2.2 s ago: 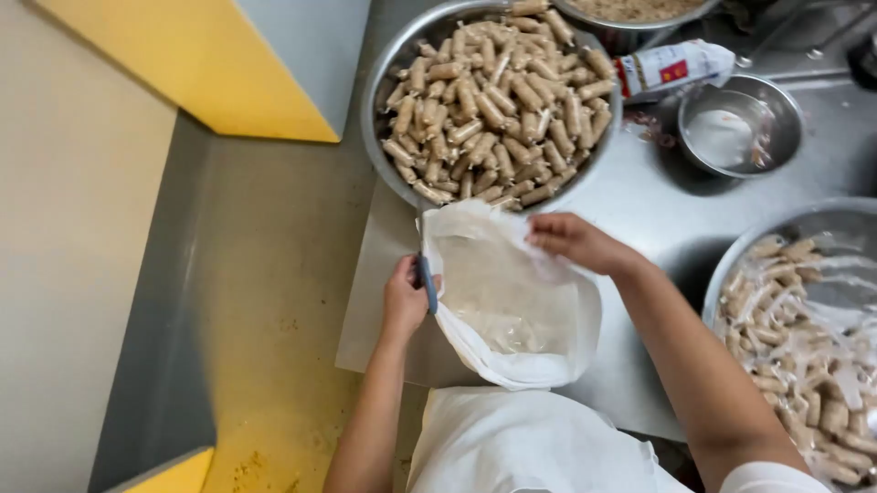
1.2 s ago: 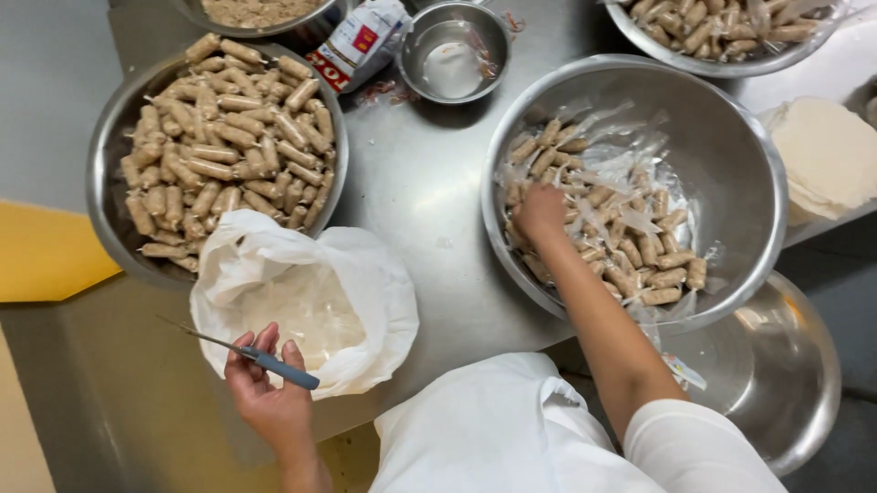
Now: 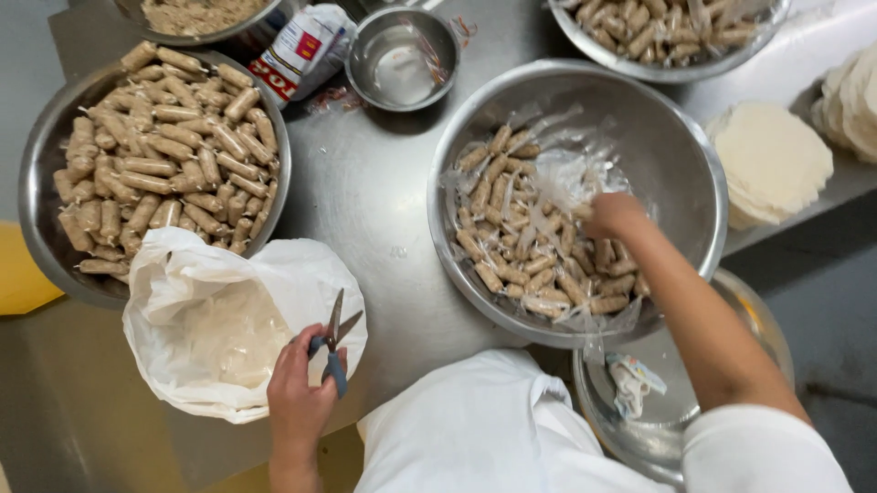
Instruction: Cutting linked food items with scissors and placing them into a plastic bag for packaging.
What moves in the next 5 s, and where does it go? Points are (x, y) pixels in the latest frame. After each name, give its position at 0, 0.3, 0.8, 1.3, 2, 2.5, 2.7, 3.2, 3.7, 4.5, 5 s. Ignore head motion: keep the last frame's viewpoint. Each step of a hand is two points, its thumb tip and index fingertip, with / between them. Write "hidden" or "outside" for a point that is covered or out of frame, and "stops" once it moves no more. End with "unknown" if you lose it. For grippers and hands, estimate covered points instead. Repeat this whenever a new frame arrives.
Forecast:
blue-handled scissors: (333, 341) (332, 338) (432, 303) (512, 229) (448, 221) (444, 226) (340, 231) (330, 385) (259, 424) (267, 414) (262, 415)
bunch of plastic-cased sausages: (586, 212) (617, 198) (614, 194) (513, 267) (505, 269) (479, 296) (615, 218) (457, 214) (242, 323) (269, 325) (282, 313)
left hand: (339, 351)/(320, 330) (340, 351)/(319, 329) (461, 324)/(436, 283) (480, 254)/(488, 212) (464, 263)/(460, 222) (417, 248)/(429, 204) (348, 245)/(332, 219) (354, 416)/(349, 390) (282, 460)/(281, 446) stops
right hand: (589, 226)/(600, 218) (604, 206)/(621, 208) (630, 204)/(598, 159) (525, 255)/(502, 260) (490, 299)/(476, 258) (472, 331)/(462, 300) (595, 242)/(618, 207) (442, 252)/(440, 220) (260, 361)/(225, 338) (288, 357)/(270, 335) (304, 319)/(281, 308)

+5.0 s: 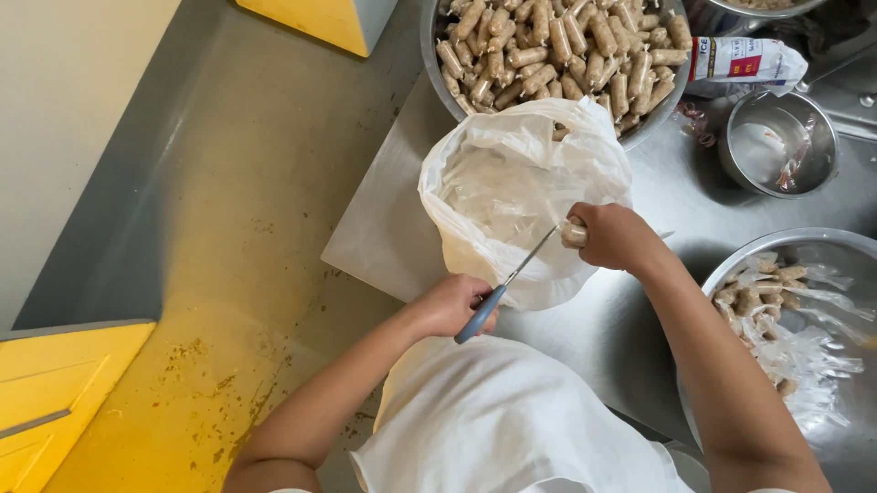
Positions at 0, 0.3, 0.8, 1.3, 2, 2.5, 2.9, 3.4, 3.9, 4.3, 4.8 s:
blue-handled scissors: (504, 285) (499, 288) (500, 283) (552, 299) (560, 294) (547, 284) (542, 278) (538, 274) (541, 276) (544, 280) (539, 270)
bunch of plastic-cased sausages: (574, 231) (575, 231) (562, 234) (629, 177) (617, 189) (600, 194) (601, 196) (606, 196) (606, 200) (613, 201) (614, 211)
left hand: (493, 326)/(492, 318) (485, 332)/(484, 323) (488, 326)/(490, 315) (553, 339)/(555, 342) (562, 335)/(564, 340) (558, 320)/(556, 327) (552, 311)/(551, 317) (544, 304)/(542, 313) (546, 311)/(543, 317) (549, 319)/(547, 321) (546, 308)/(548, 312)
right hand: (592, 253)/(572, 227) (594, 251)/(577, 226) (582, 253)/(565, 231) (621, 166)/(613, 152) (624, 173)/(611, 156) (596, 175)/(597, 171) (599, 173)/(608, 170) (604, 177)/(601, 168) (608, 181)/(599, 177) (615, 181)/(610, 175) (618, 189)/(612, 189)

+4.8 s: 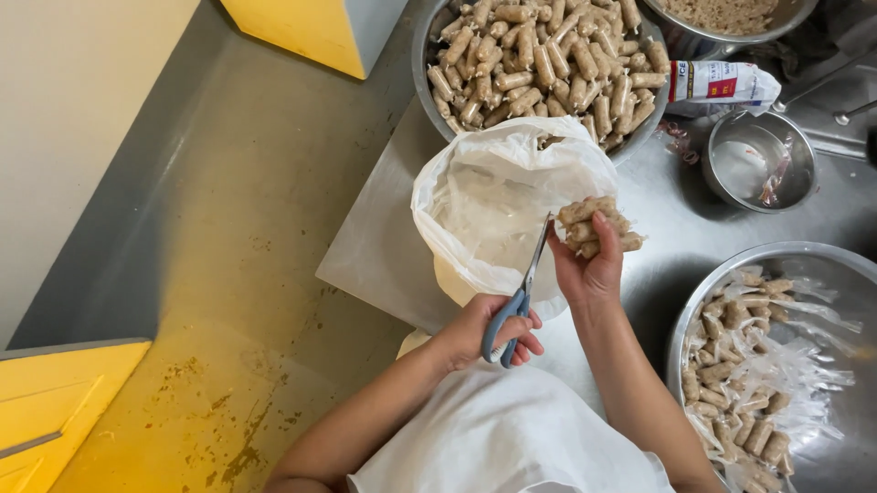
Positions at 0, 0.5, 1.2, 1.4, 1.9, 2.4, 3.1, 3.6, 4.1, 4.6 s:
blue-handled scissors: (526, 285) (475, 263) (418, 171) (438, 144) (496, 158) (657, 159) (623, 271) (603, 295) (602, 298) (597, 342)
white plastic bag: (511, 215) (511, 215) (511, 215) (518, 220) (568, 265) (573, 252) (549, 231) stops
bunch of plastic-cased sausages: (598, 227) (683, 127) hidden hidden hidden hidden hidden hidden hidden hidden
bunch of plastic-cased sausages: hidden hidden hidden hidden hidden hidden (729, 313) (767, 430) (763, 437) (763, 321)
left hand: (533, 322)/(536, 326) (490, 292)/(489, 299) (443, 197)/(430, 178) (451, 170)/(427, 141) (503, 185)/(490, 158) (649, 180)/(653, 132) (600, 295)/(616, 269) (584, 320)/(597, 293) (579, 318)/(600, 289) (598, 381)/(588, 355)
right hand: (600, 206)/(596, 206) (667, 112)/(682, 116) (597, 70)/(640, 30) (574, 248)/(601, 257) (654, 295)/(681, 282) (529, 352)/(535, 360) (723, 322)/(729, 314) (760, 432)/(792, 444) (763, 450)/(788, 451) (719, 331)/(737, 312)

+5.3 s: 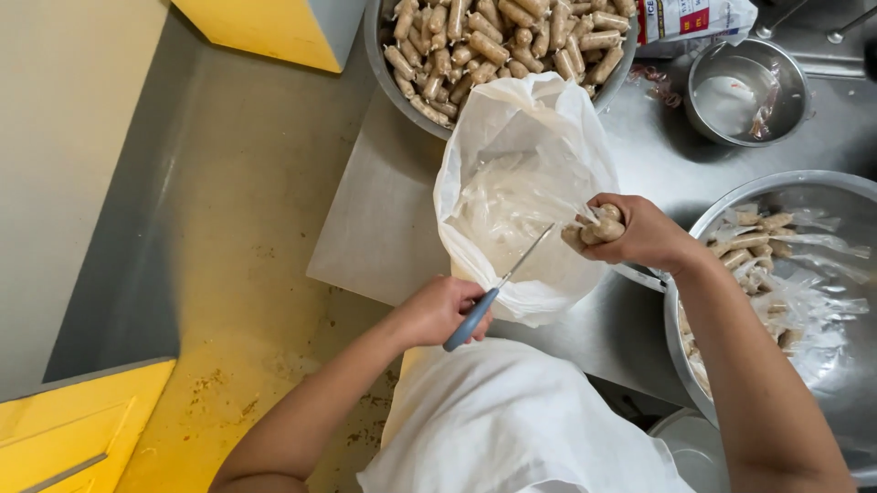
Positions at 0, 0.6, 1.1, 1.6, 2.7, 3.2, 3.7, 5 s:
blue-handled scissors: (499, 286) (506, 280) (492, 282) (502, 285) (542, 287) (539, 279) (535, 287) (468, 249)
bunch of plastic-cased sausages: (593, 227) (573, 241) (570, 228) (554, 236) (619, 187) (611, 200) (608, 211) hidden
left hand: (487, 331)/(489, 322) (494, 320)/(497, 315) (488, 318)/(486, 320) (500, 315)/(500, 319) (548, 325)/(549, 329) (544, 316)/(543, 316) (540, 324)/(541, 328) (478, 278)/(482, 288)
right hand: (582, 259)/(582, 229) (571, 273)/(561, 236) (590, 239)/(587, 223) (571, 244)/(570, 230) (618, 174)/(611, 172) (607, 184)/(606, 190) (597, 193)/(607, 199) (692, 46)/(709, 33)

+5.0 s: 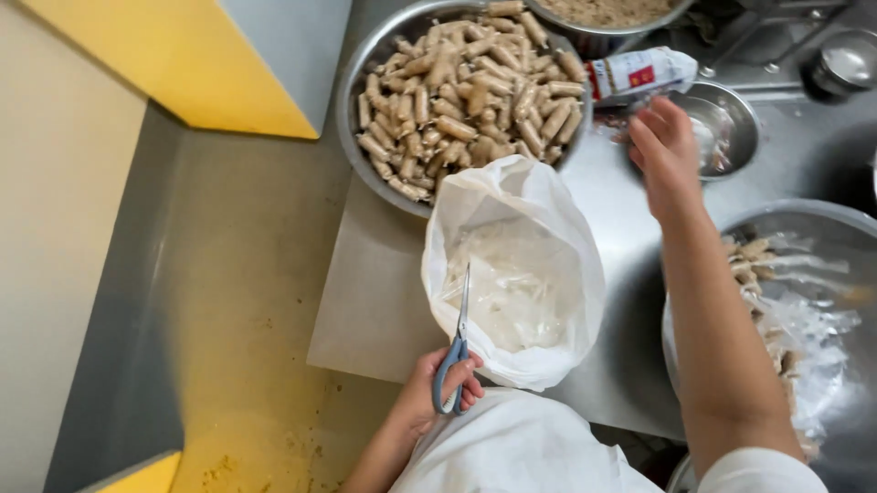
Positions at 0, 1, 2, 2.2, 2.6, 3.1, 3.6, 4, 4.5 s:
blue-handled scissors: (460, 331) (578, 348) (609, 350) (613, 351) (607, 348) (612, 352) (596, 352) (605, 369) (521, 353)
bunch of plastic-cased sausages: hidden hidden outside (793, 323) (783, 346) (804, 362) (814, 349) (719, 287) (583, 282)
left hand: (474, 361)/(479, 367) (591, 379)/(590, 383) (624, 381)/(618, 383) (627, 383)/(620, 385) (622, 378)/(616, 380) (625, 383)/(619, 382) (612, 385)/(603, 382) (607, 417)/(589, 391) (522, 394)/(521, 392)
right hand: (637, 121)/(651, 104) (740, 349)/(752, 339) (868, 361)/outside (783, 339)/(804, 332) (769, 358)/(789, 357) (776, 367)/(784, 371) (793, 356)/(816, 353) (684, 316)/(697, 278) (580, 321)/(575, 288)

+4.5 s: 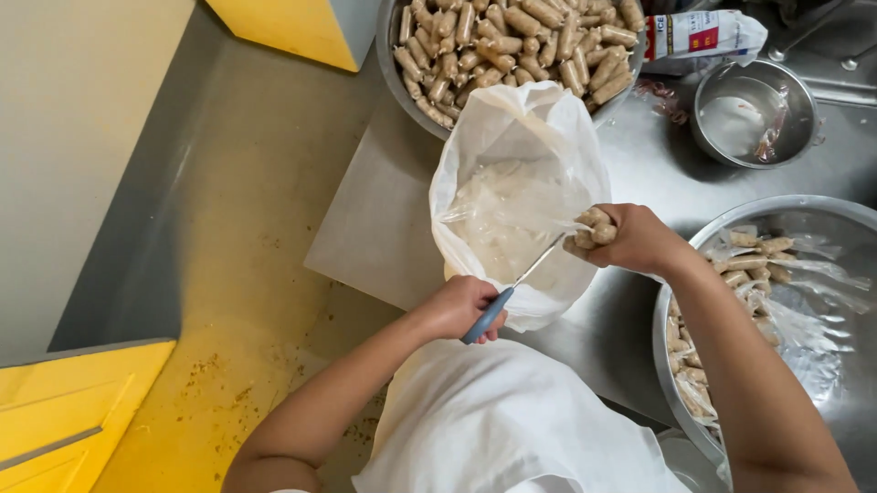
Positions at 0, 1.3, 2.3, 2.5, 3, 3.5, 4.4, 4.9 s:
blue-handled scissors: (513, 286) (496, 281) (543, 289) (537, 289) (533, 285) (532, 284) (520, 282) (470, 260)
bunch of plastic-cased sausages: (591, 230) (573, 240) (604, 187) (607, 192) (598, 201) (590, 205) (586, 220) (585, 7)
left hand: (504, 324)/(504, 324) (486, 320)/(489, 317) (546, 327)/(549, 334) (541, 323)/(543, 335) (537, 326)/(542, 336) (538, 321)/(545, 330) (529, 314)/(534, 324) (480, 286)/(484, 299)
right hand: (578, 267)/(581, 236) (570, 269)/(559, 237) (598, 179)/(588, 167) (600, 182)/(593, 170) (594, 188)/(583, 178) (590, 192)/(577, 182) (570, 202)/(586, 207) (541, 25)/outside

